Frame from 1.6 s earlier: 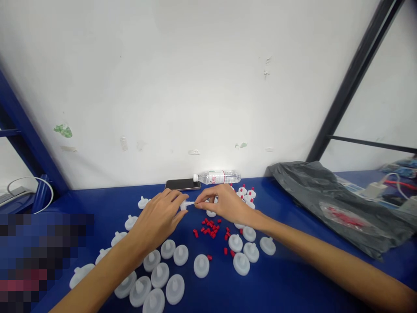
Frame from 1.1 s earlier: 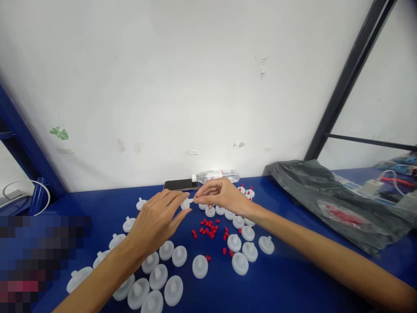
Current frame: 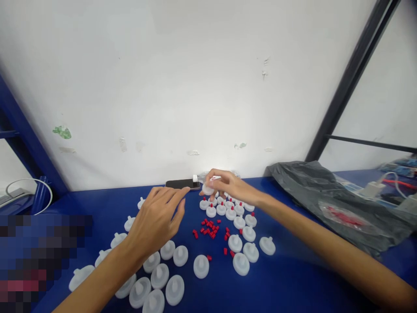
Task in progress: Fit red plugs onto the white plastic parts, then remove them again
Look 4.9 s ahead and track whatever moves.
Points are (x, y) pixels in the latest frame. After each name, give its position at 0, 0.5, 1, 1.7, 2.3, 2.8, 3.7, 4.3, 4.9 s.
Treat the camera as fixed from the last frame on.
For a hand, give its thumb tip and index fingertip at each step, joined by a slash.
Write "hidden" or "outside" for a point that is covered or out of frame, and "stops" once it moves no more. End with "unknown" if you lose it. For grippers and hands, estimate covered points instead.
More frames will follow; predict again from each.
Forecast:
white plastic part: (208, 188) (257, 203) (258, 213) stops
white plastic part: (180, 255) (180, 255) (180, 255) (183, 256) (180, 232) (180, 229) (192, 211) (194, 210) (199, 212)
left hand: (183, 201)/(191, 189) (169, 198)/(174, 171) (188, 216)/(182, 228) (191, 231)/(176, 249) (188, 216)/(177, 223) (181, 229)/(181, 227) (194, 217)/(195, 207) (198, 214)/(196, 205) (201, 215)/(203, 196)
right hand: (206, 184)/(208, 187) (245, 199)/(246, 200) (262, 206)/(261, 206) (248, 231)/(244, 231) (250, 224)/(246, 228) (238, 216)/(236, 222) (203, 209)/(200, 209) (202, 214)/(202, 209) (201, 222)/(189, 210)

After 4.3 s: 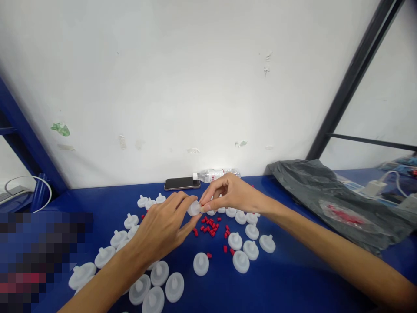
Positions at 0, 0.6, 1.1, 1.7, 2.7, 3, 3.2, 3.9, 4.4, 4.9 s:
white plastic part: (194, 208) (199, 210) (208, 186) (261, 193) (260, 202) (261, 204) (261, 204) hidden hidden hidden
white plastic part: (167, 246) (167, 246) (167, 246) (167, 246) (167, 246) (175, 237) (176, 231) (182, 216) (187, 214) (188, 214)
small red plug: (201, 206) (202, 213) (204, 189) hidden hidden hidden (262, 199) stops
left hand: (197, 212)/(196, 203) (201, 213)/(203, 195) (186, 200)/(189, 183) (173, 198)/(176, 199) (179, 207)/(174, 219) (183, 205)/(179, 218) (187, 219)/(182, 223) (184, 214)/(190, 209) (191, 218)/(193, 210) (193, 218)/(194, 211)
right hand: (202, 212)/(202, 207) (200, 221)/(189, 208) (205, 191)/(203, 188) (256, 191)/(259, 192) (265, 211)/(267, 205) (255, 201)/(264, 201) (238, 205)/(239, 204) (227, 214)/(223, 220) stops

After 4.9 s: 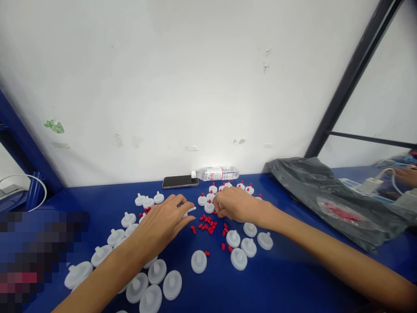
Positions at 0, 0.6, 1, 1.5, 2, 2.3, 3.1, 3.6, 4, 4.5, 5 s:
white plastic part: (186, 212) (186, 213) (187, 210) (187, 204) (192, 209) (198, 195) (202, 185) (206, 191) stops
white plastic part: (158, 198) (158, 198) (158, 198) hidden hidden hidden hidden (170, 205) (174, 210) (175, 209) (179, 209)
small red plug: hidden hidden (198, 201) (195, 198) hidden hidden hidden hidden hidden (205, 186) (205, 186)
left hand: (191, 216)/(192, 210) (191, 219)/(193, 211) (194, 215)/(196, 195) (196, 208)/(194, 188) (195, 210)/(199, 201) (190, 204)/(197, 194) (157, 200)/(161, 185) (167, 203)/(171, 200) (174, 214)/(177, 207) (174, 210)/(180, 204) (185, 212)/(184, 205)
right hand: (224, 212)/(222, 215) (219, 210)/(218, 213) (198, 204)/(197, 202) (198, 199)/(195, 198) (196, 217)/(181, 202) (198, 197)/(191, 186) (208, 185)/(203, 185) (210, 186)/(203, 189) (210, 196)/(206, 198) (221, 221)/(215, 225) (217, 223)/(217, 224)

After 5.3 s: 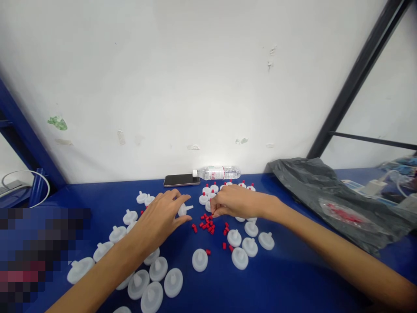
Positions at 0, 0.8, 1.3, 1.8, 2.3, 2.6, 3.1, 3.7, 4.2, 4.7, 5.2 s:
white plastic part: (182, 210) (188, 207) (205, 203) (213, 194) (222, 200) (220, 204) hidden hidden hidden hidden hidden
white plastic part: (149, 201) (149, 201) (149, 201) (152, 201) (154, 201) (155, 201) (173, 210) (178, 205) (187, 205) (188, 204) (205, 186)
small red plug: (212, 216) (196, 207) (201, 200) (207, 193) hidden hidden hidden hidden hidden hidden hidden
small red plug: hidden hidden hidden hidden hidden hidden (208, 216) (205, 208) (197, 198) (195, 198) (234, 197)
left hand: (187, 216)/(190, 199) (194, 210)/(196, 196) (200, 213)/(207, 198) (175, 193)/(181, 187) (151, 200)/(154, 210) (148, 198)/(154, 198) (170, 202)/(173, 206) (179, 205)/(185, 195) (197, 206)/(195, 201) (198, 214)/(194, 190) (180, 195)/(181, 186)
right hand: (214, 216)/(216, 219) (198, 209)/(201, 208) (195, 220)/(188, 189) (205, 189)/(206, 196) (221, 208)/(221, 211) (222, 203)/(218, 203) (215, 216)/(210, 218) (209, 207)/(206, 210) (196, 201)/(197, 199) (196, 203)/(192, 192) (202, 191)/(196, 181)

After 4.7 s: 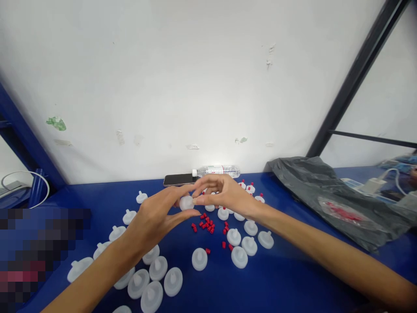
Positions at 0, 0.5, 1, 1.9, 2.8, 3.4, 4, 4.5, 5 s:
white plastic part: (187, 203) (204, 185) (260, 200) (260, 200) (260, 200) (260, 200) (260, 200) hidden hidden
white plastic part: (141, 197) hidden hidden (143, 190) (182, 194) (193, 205) (208, 220) (214, 225) (211, 221)
small red plug: (195, 197) (233, 196) (261, 195) (261, 195) hidden hidden hidden hidden hidden
small red plug: hidden hidden (225, 225) (225, 225) (225, 225) (224, 228) (224, 219) stops
left hand: (197, 213)/(193, 189) (179, 195)/(181, 186) (144, 184)/(146, 184) (144, 190)/(147, 183) (183, 199)/(189, 188) (191, 208)/(199, 199) (207, 224)/(212, 209) (208, 228)/(218, 217) (211, 226)/(213, 210)
right hand: (196, 203)/(192, 191) (202, 190)/(195, 181) (255, 168)/(255, 169) (251, 176)/(249, 179) (227, 227)/(221, 227) (225, 226)/(226, 231) (224, 225)/(221, 220) (224, 222)/(222, 220) (227, 219)/(223, 217)

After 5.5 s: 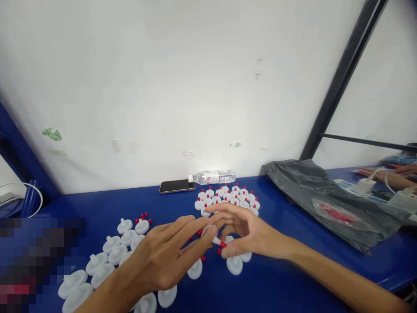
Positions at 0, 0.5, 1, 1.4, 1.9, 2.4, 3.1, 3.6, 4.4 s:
white plastic part: (210, 235) (222, 216) (230, 211) (216, 232) (156, 187) (134, 206) stops
white plastic part: (195, 269) (195, 269) (195, 269) (195, 269) (195, 269) (195, 269) (195, 269) (195, 269) (194, 236)
small red plug: (223, 245) (231, 227) (237, 216) (217, 250) (156, 187) (133, 200) stops
left hand: (196, 242)/(213, 233) (194, 227)/(207, 214) (180, 214)/(191, 208) (207, 243)/(215, 223) (157, 192)/(157, 183) (137, 208)/(135, 204) (152, 192)/(153, 189) (204, 271)/(194, 250) (192, 243)/(200, 236)
right hand: (225, 261)/(206, 213) (229, 238)/(219, 211) (231, 224)/(218, 208) (215, 267)/(207, 211) (222, 219)/(215, 202) (218, 227)/(215, 231) (221, 242)/(220, 244) (218, 244)/(218, 246) (218, 251)/(218, 248)

